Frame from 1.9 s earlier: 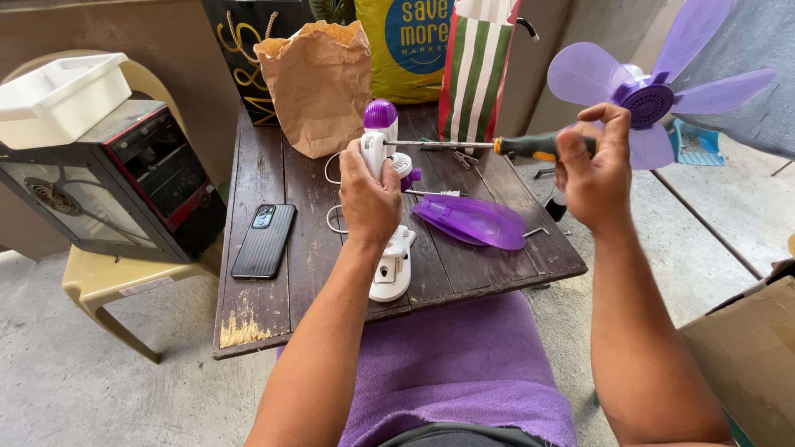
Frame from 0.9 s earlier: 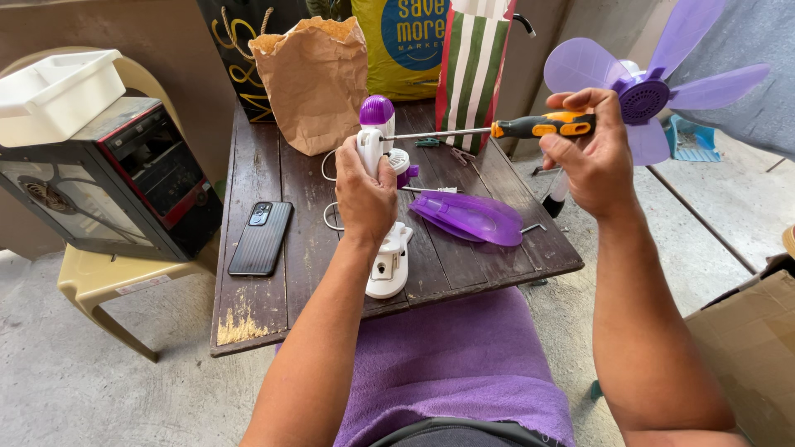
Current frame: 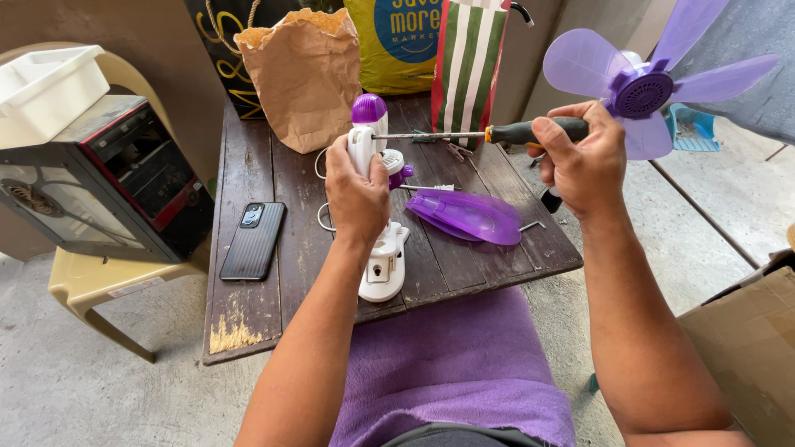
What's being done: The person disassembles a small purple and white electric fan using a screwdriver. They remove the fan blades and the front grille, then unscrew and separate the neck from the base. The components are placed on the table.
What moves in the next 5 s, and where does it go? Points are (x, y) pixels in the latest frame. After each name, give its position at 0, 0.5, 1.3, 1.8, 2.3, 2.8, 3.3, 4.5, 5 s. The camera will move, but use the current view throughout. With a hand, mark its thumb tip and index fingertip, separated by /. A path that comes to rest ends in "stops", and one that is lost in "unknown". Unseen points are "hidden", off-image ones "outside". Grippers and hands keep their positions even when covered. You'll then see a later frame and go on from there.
small white and purple clip fan: (378, 189) (380, 191) (358, 155) (379, 152) (410, 146) (418, 145) (421, 147) (387, 170) (388, 170)
black and orange screwdriver: (492, 134) (475, 162) (432, 163) stops
left hand: (377, 154)/(349, 132) (385, 175)/(367, 158) (358, 138)/(335, 119) (382, 142)/(366, 115) (289, 128)/(290, 129) (375, 218)/(372, 211) (370, 220)/(366, 215) (377, 196)/(375, 194) (377, 200)/(381, 193)
right hand: (540, 120)/(555, 118) (493, 174)/(507, 163) (367, 187)/(367, 165) (375, 185)/(383, 170) (418, 165)/(409, 142) (432, 158)/(412, 158) (436, 155)/(407, 145) (393, 188)/(379, 162) (393, 190)/(381, 166)

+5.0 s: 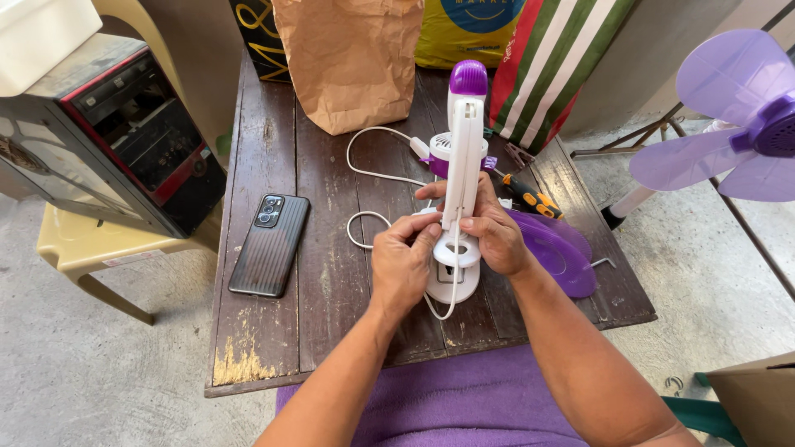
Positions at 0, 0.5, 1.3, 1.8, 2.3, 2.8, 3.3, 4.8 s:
small white and purple clip fan: (460, 189) (460, 189) (459, 190) (454, 193) (455, 214) stops
black and orange screwdriver: (509, 183) (509, 183) (509, 183) (509, 183) (519, 177) (528, 173) (600, 229) (590, 234)
left hand: (439, 224)/(443, 214) (436, 221)/(437, 216) (444, 230)/(444, 214) (463, 231)/(431, 229) (462, 227)/(442, 229) stops
right hand: (467, 221)/(451, 184) (465, 222)/(449, 177) (465, 222)/(442, 181) (503, 210)/(443, 160) (508, 197)/(489, 187) (535, 186)/(545, 173) (617, 241)/(630, 220) (608, 245)/(623, 227)

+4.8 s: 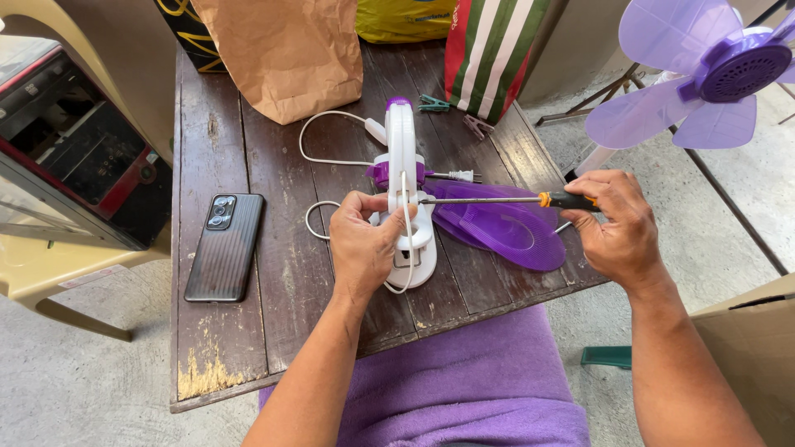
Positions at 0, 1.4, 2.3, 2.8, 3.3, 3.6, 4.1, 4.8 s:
small white and purple clip fan: (402, 195) (411, 197) (405, 195) (406, 195) (406, 198) (400, 199) (394, 195) (387, 189)
black and orange screwdriver: (542, 200) (552, 201) (539, 187) (539, 204) (540, 193) (534, 192) (525, 191) (521, 178)
left hand: (411, 207)/(394, 207) (402, 208)/(398, 210) (392, 202)/(388, 208) (394, 205)/(392, 210) (397, 207)/(394, 208) (393, 205)/(391, 207) (387, 202)/(384, 204) (383, 200)/(378, 203)
right hand: (560, 209)/(571, 189) (635, 179)/(618, 174) (613, 183)/(613, 164) (617, 184)/(600, 194) (617, 179)/(608, 173) (614, 184)/(614, 166) (601, 166)/(587, 170) (601, 151)/(584, 155)

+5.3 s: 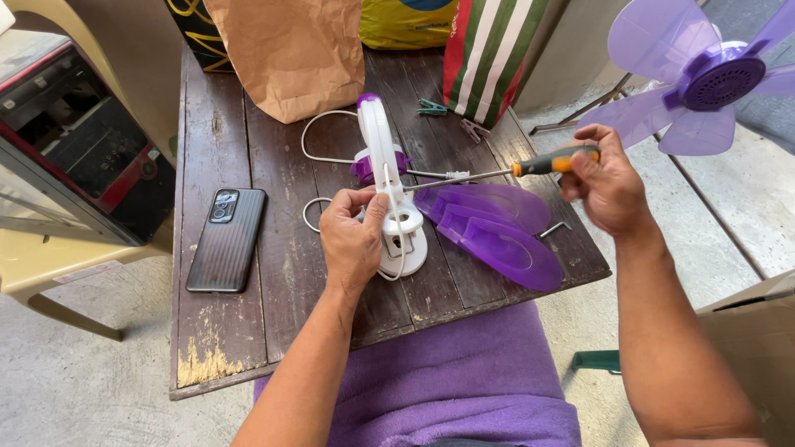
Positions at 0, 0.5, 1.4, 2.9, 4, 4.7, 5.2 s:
left hand: (383, 194)/(379, 198) (384, 194)/(379, 198) (385, 196)/(379, 198) (383, 194)/(376, 198) (387, 195)/(378, 199) (367, 186)/(352, 153) (390, 115)/(371, 99)
right hand: (579, 148)/(575, 133) (575, 142)/(564, 150) (584, 143)/(571, 144) (579, 151)/(566, 151) (557, 155)/(558, 179) (563, 159)/(555, 162) (552, 172)/(554, 165)

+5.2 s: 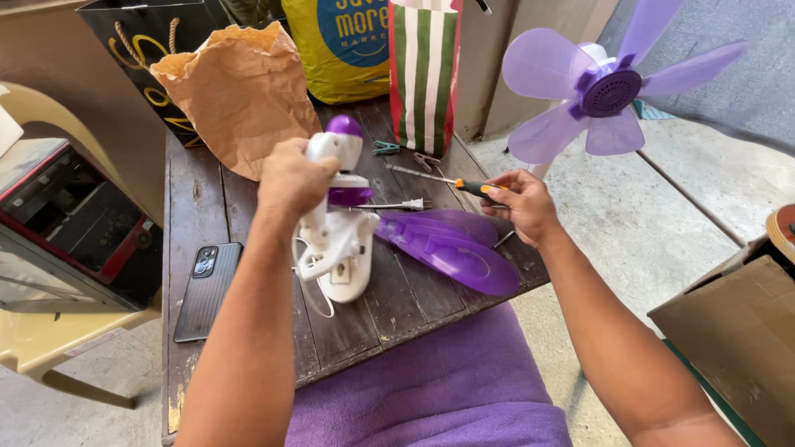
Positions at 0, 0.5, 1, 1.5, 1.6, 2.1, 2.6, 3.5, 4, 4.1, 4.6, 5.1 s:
small white and purple clip fan: (335, 214) (317, 203) (321, 215) (312, 213) (316, 214) (326, 238) (336, 237) (287, 265) (296, 284) (283, 295) stops
black and orange screwdriver: (460, 184) (445, 208) stops
translucent purple fan blade: (461, 256) (461, 256) (461, 256) (461, 256) (461, 256) (461, 256) (461, 256) (461, 256) (450, 259) (448, 259) (445, 321) (414, 183)
left hand: (333, 164)/(318, 153) (340, 144)/(326, 137) (329, 126)/(323, 153) (285, 114)/(309, 127) (289, 114)/(311, 127) (320, 144)/(343, 169) (350, 159)/(369, 188) (309, 197)/(319, 181) (268, 212)/(271, 182) (242, 230)/(241, 202) (422, 337)/(384, 296) (368, 308)/(345, 275)
right hand: (494, 189)/(495, 183) (397, 234)/(388, 176) (343, 267)/(362, 186) (335, 308)/(368, 243) (333, 314)/(369, 248) (334, 295)/(359, 244) (377, 264)/(400, 215) (412, 211)/(425, 197) (457, 273)/(463, 233) (459, 261)/(461, 229) (447, 295)/(443, 274) (412, 238)/(403, 213)

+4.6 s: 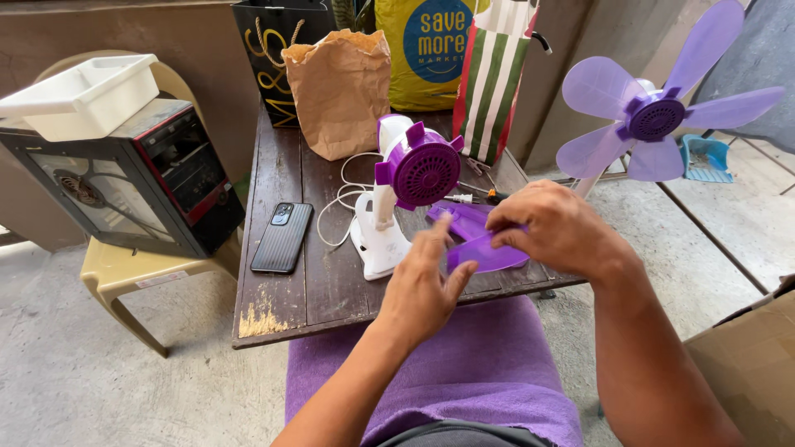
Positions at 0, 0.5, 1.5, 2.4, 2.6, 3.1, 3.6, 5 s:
translucent purple fan blade: (491, 251) (521, 86) (413, 38) (347, 61) (276, 117) (279, 152) (279, 152) (268, 142)
translucent purple fan blade: (462, 220) (462, 220) (462, 220) (483, 234) (480, 231) (484, 226) (469, 185) (411, 50)
left hand: (470, 262)/(445, 229) (468, 176)/(452, 161) (427, 155)/(399, 143) (382, 187)/(379, 166) (376, 194)/(382, 186) (364, 219)/(376, 190) (447, 241)/(450, 235) (406, 171)/(389, 168)
right hand: (494, 235)/(493, 220) (505, 132)/(496, 128) (416, 90)/(436, 75) (488, 251)/(508, 221) (488, 241)/(504, 214) (499, 211)/(505, 205) (506, 210)/(533, 135) (410, 107)/(420, 99)

